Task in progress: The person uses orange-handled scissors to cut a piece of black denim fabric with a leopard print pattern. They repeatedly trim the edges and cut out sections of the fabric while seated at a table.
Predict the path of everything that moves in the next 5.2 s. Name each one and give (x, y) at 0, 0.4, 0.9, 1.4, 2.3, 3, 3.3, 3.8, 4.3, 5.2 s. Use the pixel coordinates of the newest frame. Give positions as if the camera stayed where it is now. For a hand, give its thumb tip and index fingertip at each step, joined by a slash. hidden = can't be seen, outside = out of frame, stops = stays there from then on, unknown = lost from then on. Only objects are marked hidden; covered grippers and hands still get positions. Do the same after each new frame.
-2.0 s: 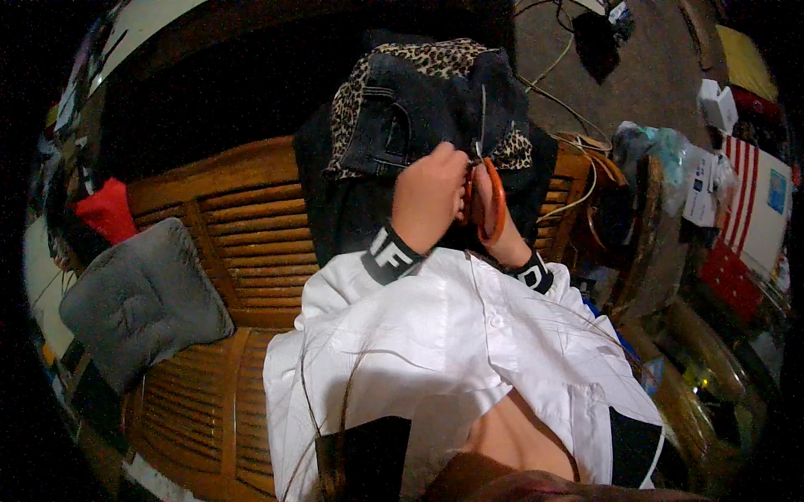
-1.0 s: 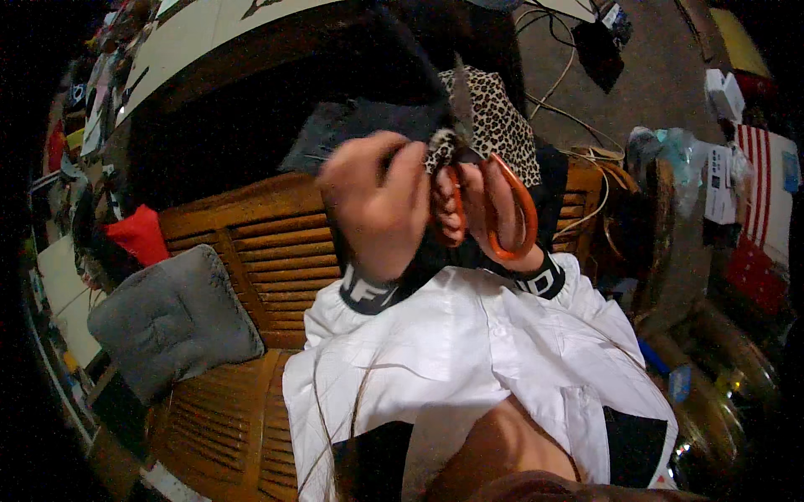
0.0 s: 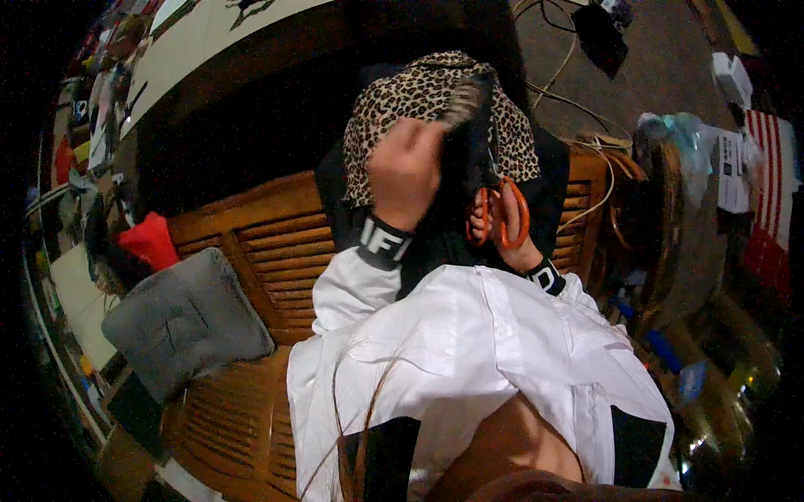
orange-handled scissors: (492, 183) (496, 180) (491, 182) (485, 179) (495, 155) (505, 169) (517, 145) (522, 148) (513, 166) (533, 145)
black denim piece with pocket: (465, 136) (435, 124) (436, 109) (437, 109) (444, 113) (450, 116) (457, 126) (460, 132) (457, 135) (462, 150)
left hand: (433, 142)/(438, 126) (398, 107)/(380, 76) (476, 163)/(472, 132) (467, 148)/(465, 134) (471, 175)/(474, 163) (476, 175)/(478, 166) (476, 190)/(482, 175) (475, 200)/(486, 177) (464, 202)/(478, 175) (476, 220)/(491, 196)
right hand: (504, 188)/(478, 197) (511, 185)/(479, 204) (493, 195)/(473, 203) (494, 193)/(468, 194) (490, 170)/(478, 170) (503, 170)/(482, 175) (506, 167)/(502, 145) (517, 152)/(502, 153) (513, 177)/(494, 165) (514, 164)/(530, 132)

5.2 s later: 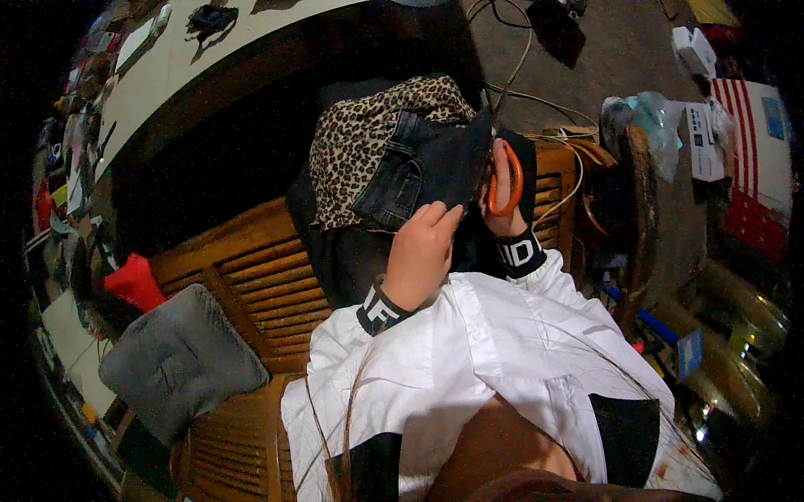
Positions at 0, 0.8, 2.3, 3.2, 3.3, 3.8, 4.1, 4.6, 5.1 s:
orange-handled scissors: (498, 151) (504, 137) (459, 147) (426, 147) (428, 149) (448, 144) (494, 141) (502, 158) (527, 126)
black denim piece with pocket: (425, 168) (432, 163) outside outside stops
black denim piece with leopard-print side: (358, 141) (358, 141) (358, 141) (358, 141) (358, 141) (358, 141) (358, 141) (383, 158) (388, 149)
left hand: (448, 233)/(460, 207) (445, 227)/(457, 206) outside (384, 111)/(381, 84) (370, 119)/(364, 94) (320, 157)/(307, 135) (201, 266)/(177, 232) (313, 200)/(286, 191) (316, 209)/(290, 193)
right hand: (481, 172)/(494, 138) (509, 126)/(472, 126) (447, 151)/(438, 167) (414, 154)/(409, 174) (412, 153)/(407, 175) (432, 146)/(428, 163) (478, 140)/(473, 161) (476, 164)/(490, 169) (494, 127)/(505, 125)

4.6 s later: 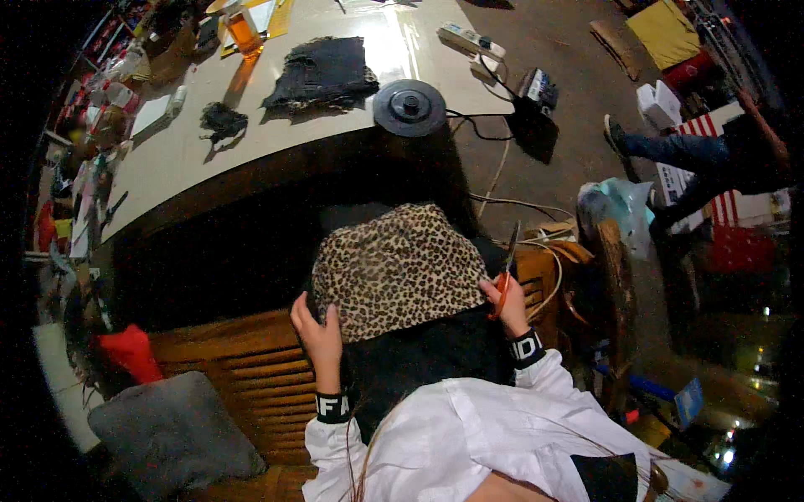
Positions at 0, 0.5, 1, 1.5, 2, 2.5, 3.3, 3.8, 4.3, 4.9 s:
orange-handled scissors: (506, 274) (533, 246) (371, 311) (470, 288) (467, 348) (461, 343) (459, 339) (456, 331) stops
black denim piece with leopard-print side: (397, 271) (406, 266) (344, 282) (370, 283) stops
left hand: (330, 305)/(304, 292) (331, 313)/(306, 293) (303, 316)/(328, 308) (346, 303)/(338, 307) (332, 310)/(329, 315) (343, 327)/(335, 327) (431, 322)/(431, 310) (418, 307)/(428, 307) (420, 310)/(434, 312) (425, 310)/(437, 313)
right hand: (483, 280)/(495, 284) (505, 249)/(514, 246) (356, 344)/(361, 328) (446, 304)/(450, 306) (486, 349)/(467, 376) (480, 342)/(456, 369) (474, 347)/(451, 366) (462, 335)/(446, 355) (461, 336)/(438, 351) (459, 332)/(451, 355)

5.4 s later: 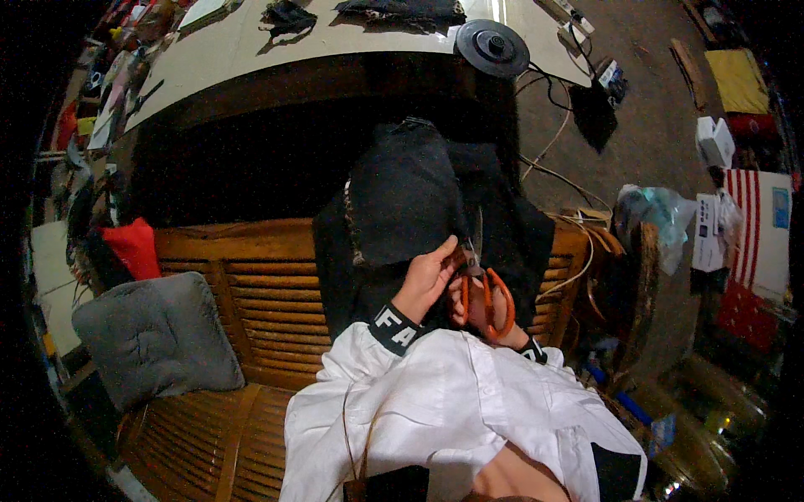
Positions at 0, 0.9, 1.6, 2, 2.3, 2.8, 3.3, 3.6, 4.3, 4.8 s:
orange-handled scissors: (475, 266) (476, 272) (478, 263) (481, 260) (477, 255) (478, 250) (479, 241) (476, 240) (477, 252) (475, 241)
left hand: (451, 239)/(461, 244) (458, 239)/(466, 250) (459, 245)/(470, 251) (455, 254)/(464, 277) (450, 250)/(464, 255) (452, 236)/(460, 214) (451, 248)/(462, 232) (445, 251)/(458, 235) (446, 243)/(457, 225) (445, 260)/(460, 236)
right hand: (481, 276)/(459, 287) (474, 279)/(460, 290) (482, 269)/(469, 291) (493, 261)/(471, 284) (486, 255)/(472, 281) (483, 258)/(469, 279) (495, 240)/(464, 262) (489, 239)/(466, 269) (489, 258)/(458, 273) (485, 242)/(464, 270)

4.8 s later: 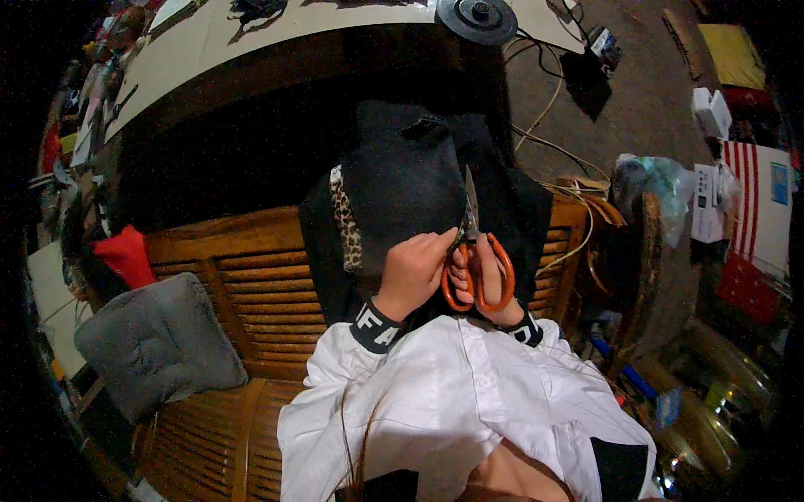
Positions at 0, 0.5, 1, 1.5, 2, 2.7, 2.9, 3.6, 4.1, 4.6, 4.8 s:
orange-handled scissors: (471, 233) (464, 242) (471, 231) (472, 206) (473, 213) (506, 181) (527, 164) (517, 191) (501, 198) (508, 197) (516, 199)
black denim piece with leopard-print side: (400, 196) (396, 193) (399, 193) (399, 184) (400, 183) (423, 148) (452, 93) (449, 163) (451, 133) (443, 151) (448, 158)
left hand: (442, 254)/(455, 230) (435, 225)/(442, 211) (451, 225)/(447, 206) (457, 216)/(455, 204) (454, 204)/(455, 195) (481, 203)/(484, 193) (506, 176)/(508, 147) (493, 215)/(502, 191) (453, 166)/(471, 151) (490, 179)/(492, 154) (494, 197)/(502, 168)
right hand: (481, 234)/(462, 264) (471, 253)/(452, 274) (494, 235)/(450, 247) (484, 210)/(461, 237) (496, 215)/(456, 235) (511, 187)/(494, 199) (531, 165)/(497, 179) (528, 185)/(504, 209) (500, 200)/(484, 220) (519, 207)/(481, 221) (546, 202)/(489, 214)

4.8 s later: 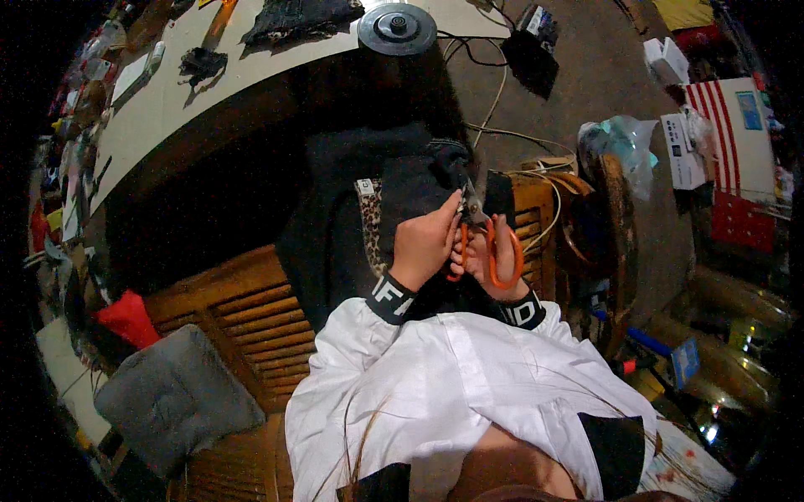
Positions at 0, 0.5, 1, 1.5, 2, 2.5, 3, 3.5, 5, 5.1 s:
orange-handled scissors: (476, 216) (484, 217) (481, 206) (477, 214) (481, 194) (461, 209) (422, 184) (457, 210) (438, 204) (442, 202)
black denim piece with leopard-print side: (412, 196) (419, 200) (418, 201) (416, 196) (418, 192) (410, 194) (297, 182) (364, 204) stops
left hand: (458, 218)/(459, 192) (461, 225)/(466, 201) (460, 226)/(463, 200) (456, 217)/(458, 194) (458, 224)/(462, 197) (418, 229)/(417, 204) (361, 224)/(356, 193) (423, 222)/(420, 192) (416, 182)/(411, 160) (419, 185)/(413, 165)
right hand: (501, 211)/(456, 234) (513, 211)/(462, 237) (494, 205)/(469, 231) (489, 211)/(457, 233) (481, 202)/(466, 210) (465, 208)/(451, 227) (435, 197)/(402, 207) (474, 208)/(442, 227) (452, 211)/(430, 228) (452, 211)/(431, 227)

